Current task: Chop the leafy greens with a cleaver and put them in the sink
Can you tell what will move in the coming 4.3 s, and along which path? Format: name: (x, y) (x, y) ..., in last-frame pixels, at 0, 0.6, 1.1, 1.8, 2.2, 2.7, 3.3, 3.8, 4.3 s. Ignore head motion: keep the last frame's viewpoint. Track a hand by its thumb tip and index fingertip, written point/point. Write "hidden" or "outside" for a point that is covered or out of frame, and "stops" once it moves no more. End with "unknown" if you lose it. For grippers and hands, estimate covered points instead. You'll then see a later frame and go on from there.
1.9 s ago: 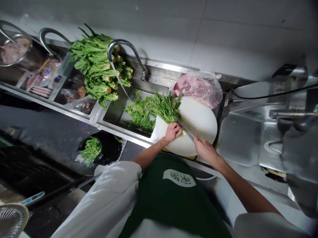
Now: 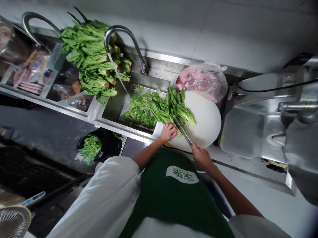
steel cleaver with black handle: (185, 135) (183, 137) (184, 137) (180, 134) (183, 137) (184, 139) (203, 135) (202, 130) (201, 129)
left hand: (176, 130)/(177, 129) (175, 132)/(176, 131) (175, 132)/(176, 131) (174, 131)/(175, 130) (173, 131)/(175, 130) (172, 131)/(175, 130) (178, 128)/(178, 127) (191, 120)/(190, 121) (191, 120)/(190, 122)
right hand: (193, 150)/(193, 150) (193, 154)/(192, 153) (193, 152)/(192, 152) (189, 149)/(189, 149) (190, 150)/(191, 151) (191, 152)/(192, 153) (210, 153)/(211, 155) (215, 145)/(212, 143) (209, 142)/(209, 143)

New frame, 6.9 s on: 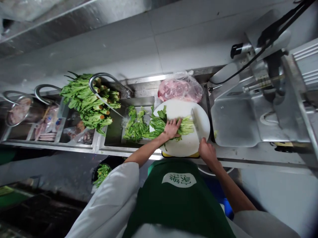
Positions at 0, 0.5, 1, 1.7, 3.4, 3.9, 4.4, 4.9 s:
steel cleaver with black handle: (198, 126) (195, 127) (182, 124) (174, 135) (159, 137) (164, 135) (161, 138) (203, 148)
handful of leaf tips: hidden hidden hidden hidden (159, 142) (127, 160) (78, 184) hidden
left hand: (179, 136)/(181, 118) (173, 142)/(170, 123) (171, 137)/(170, 123) (169, 147)/(163, 130) (164, 147)/(159, 137) (124, 159)/(125, 158) (87, 169)/(81, 170) (173, 141)/(172, 129)
right hand: (202, 144)/(202, 143) (198, 145)/(199, 145) (188, 140)/(188, 136) (180, 148)/(181, 147) (165, 148)/(167, 147) (168, 146)/(173, 147) (167, 150)/(171, 151) (201, 164)/(203, 166)

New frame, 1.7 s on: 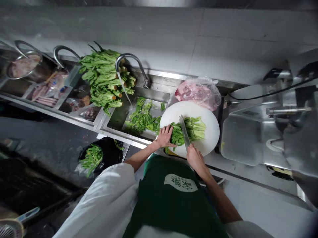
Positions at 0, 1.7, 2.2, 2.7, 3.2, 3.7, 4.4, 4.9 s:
steel cleaver with black handle: (185, 134) (168, 132) (173, 132) (170, 134) (213, 153) (215, 146) (215, 149) (180, 130)
bunch of leafy greens: (185, 131) (183, 130) (183, 130) (183, 130) (185, 129) (191, 130) (178, 128) (145, 116)
handful of leaf tips: hidden (166, 138) (130, 146) (72, 156) hidden hidden hidden hidden
left hand: (176, 145)/(173, 127) (170, 143)/(167, 133) (127, 144)/(127, 144) (85, 145)/(78, 144) (180, 140)/(182, 129) (162, 119)/(158, 109) (188, 135)/(192, 131) (141, 112)/(140, 108)
right hand: (189, 148)/(188, 147) (172, 145)/(173, 144) (175, 144)/(178, 145) (174, 146)/(177, 148) (207, 167)/(207, 170) (213, 159)/(212, 161) (213, 158)/(215, 164) (176, 138)/(179, 143)

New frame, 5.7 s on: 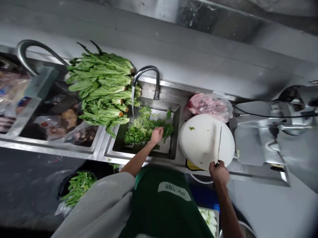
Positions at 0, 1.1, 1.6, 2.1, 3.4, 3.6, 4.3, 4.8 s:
steel cleaver with black handle: (219, 147) (208, 143) (207, 144) (207, 145) (201, 152) (218, 150) (233, 153) (224, 148)
bunch of leafy greens: hidden (102, 67) (108, 68) (65, 87) (217, 141) (217, 141) (205, 135) (198, 133)
left hand: (163, 131)/(164, 129) (118, 88)/(112, 75) (125, 79)/(124, 66) (84, 98)/(45, 61) (184, 152)/(179, 138) (156, 142)/(150, 136) (211, 146)/(215, 132) (212, 145)/(213, 129)
right hand: (213, 162)/(216, 162) (198, 153)/(203, 153) unknown

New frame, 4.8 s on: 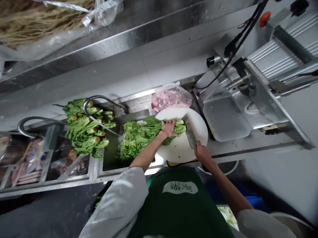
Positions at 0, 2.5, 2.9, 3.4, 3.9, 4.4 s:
steel cleaver with black handle: (191, 134) hidden (200, 137) (202, 134) (204, 132) (191, 134)
bunch of leafy greens: (161, 129) (168, 133) (168, 133) (166, 128) (165, 125) (161, 127)

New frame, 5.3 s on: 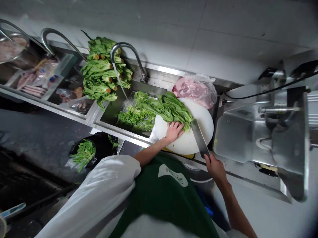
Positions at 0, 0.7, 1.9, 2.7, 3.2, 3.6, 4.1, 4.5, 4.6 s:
steel cleaver with black handle: (201, 140) (202, 142) hidden (189, 129) (180, 123) (186, 132) (190, 141) (187, 140) (186, 138)
left hand: (184, 131)/(184, 125) (179, 141)/(177, 138) (49, 157)/(34, 160) (180, 128)/(181, 126) (180, 127)/(180, 126) (174, 135)/(175, 133) (177, 134)/(178, 134) stops

